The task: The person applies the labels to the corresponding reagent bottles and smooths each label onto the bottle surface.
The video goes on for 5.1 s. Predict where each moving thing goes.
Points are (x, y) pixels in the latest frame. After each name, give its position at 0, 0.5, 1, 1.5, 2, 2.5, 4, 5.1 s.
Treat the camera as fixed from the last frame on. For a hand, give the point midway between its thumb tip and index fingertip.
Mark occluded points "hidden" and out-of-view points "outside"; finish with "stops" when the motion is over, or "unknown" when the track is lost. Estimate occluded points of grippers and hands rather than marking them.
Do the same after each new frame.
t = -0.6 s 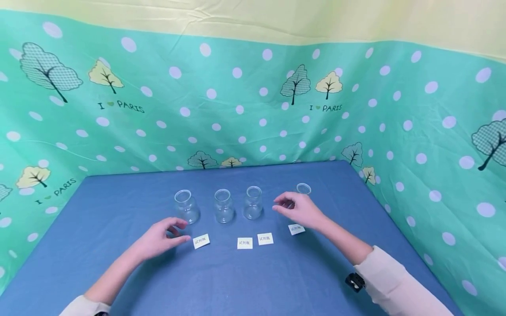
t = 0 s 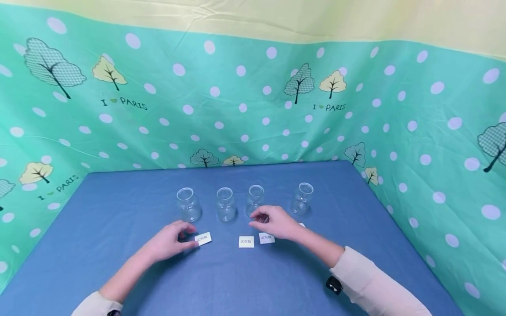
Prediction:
white label with handwriting: (203, 239) (203, 239) (203, 239) (202, 238) (202, 239) (205, 237) (209, 234) (211, 232)
left hand: (193, 241) (192, 244) (193, 245) (193, 245) (193, 245) (194, 240) (205, 240) (207, 236)
right hand: (247, 224) (226, 233) (208, 238) (202, 240) (201, 241) (203, 240) (206, 239) (208, 235)

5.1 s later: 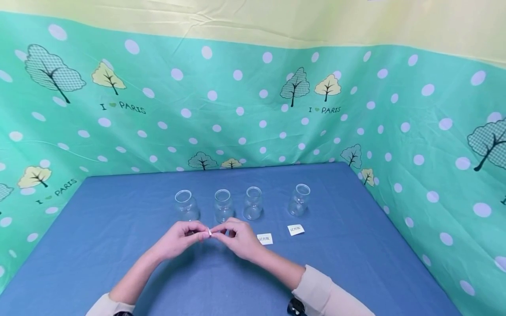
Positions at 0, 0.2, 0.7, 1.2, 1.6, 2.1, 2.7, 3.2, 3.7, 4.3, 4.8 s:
white label with handwriting: (210, 233) (210, 232) (211, 231) (215, 230) (219, 227) (223, 220) (229, 217) (229, 218) (230, 219) (225, 223) (219, 226)
pale label backing paper: hidden hidden hidden hidden (214, 228) (215, 229) (212, 236) (205, 242) stops
left hand: (205, 238) (206, 237) (206, 236) (207, 236) (206, 236) (203, 238) (201, 244) (192, 251) (190, 252) (197, 237) (208, 232)
right hand: (207, 236) (207, 236) (207, 235) (212, 231) (216, 228) (225, 219) (231, 216) (232, 216) (232, 217) (227, 222) (220, 224)

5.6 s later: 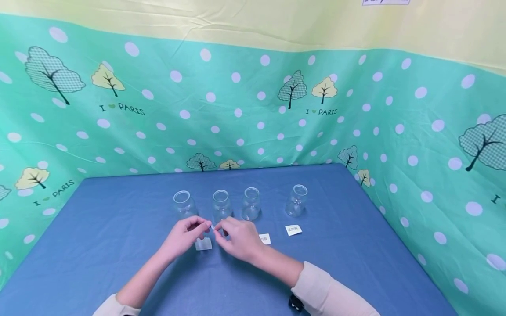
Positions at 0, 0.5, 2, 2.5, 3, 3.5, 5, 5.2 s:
white label with handwriting: (213, 227) (211, 228) (199, 223) (190, 223) (186, 221) (184, 219) stops
left hand: (207, 227) (204, 227) (189, 227) (180, 225) (175, 223) (173, 222) (170, 212) (172, 212)
right hand: (211, 233) (210, 235) (202, 225) (193, 224) (188, 221) (187, 218) (185, 208) (185, 207)

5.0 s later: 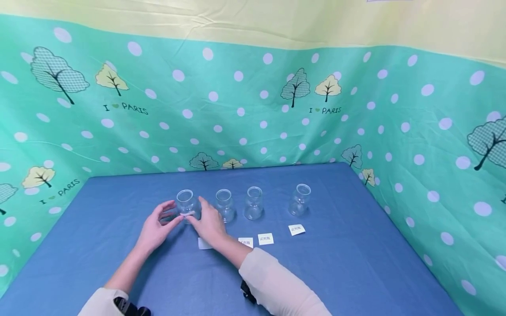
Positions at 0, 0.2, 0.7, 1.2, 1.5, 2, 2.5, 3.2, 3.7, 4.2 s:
left hand: (173, 211) (175, 211) (175, 210) (174, 210) (173, 211) (177, 213) (175, 214) (176, 227) (196, 229) (219, 235)
right hand: (188, 207) (188, 206) (190, 205) (190, 205) (191, 206) (190, 209) (193, 210) (197, 226) (213, 229) (233, 231)

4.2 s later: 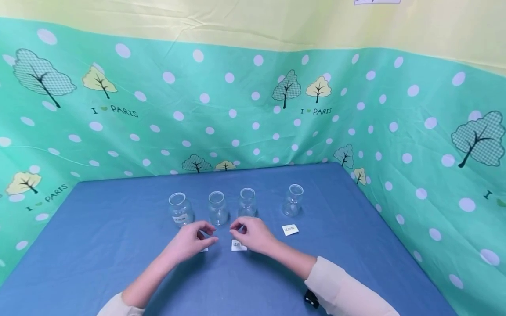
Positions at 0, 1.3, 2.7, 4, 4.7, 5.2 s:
white label with handwriting: (239, 245) (239, 244) (241, 235) (234, 234) (236, 234) (242, 224)
left hand: (213, 237) (230, 248) (230, 244) stops
right hand: (227, 233) (241, 248) (243, 239) (232, 240) (235, 236) (246, 226)

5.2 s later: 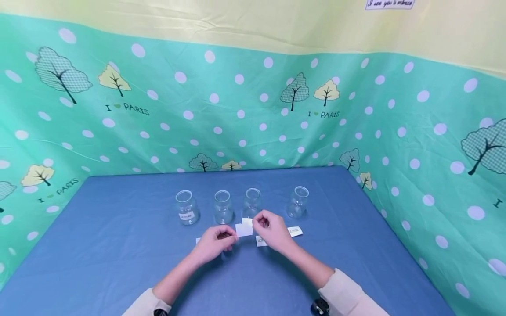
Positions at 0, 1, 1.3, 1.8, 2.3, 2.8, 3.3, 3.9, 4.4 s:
white label with handwriting: (247, 223) (251, 226) (250, 226) (248, 227) (247, 226) (245, 226) (241, 226) (236, 226) (236, 226)
pale label backing paper: (244, 230) (237, 240) stops
left hand: (234, 241) (227, 251) (226, 251) (225, 250) (223, 245) (226, 237) (230, 233) (229, 227) (228, 226)
right hand: (251, 225) (254, 224) (253, 225) (251, 226) (250, 225) (246, 224) (243, 224) (237, 232) (233, 236)

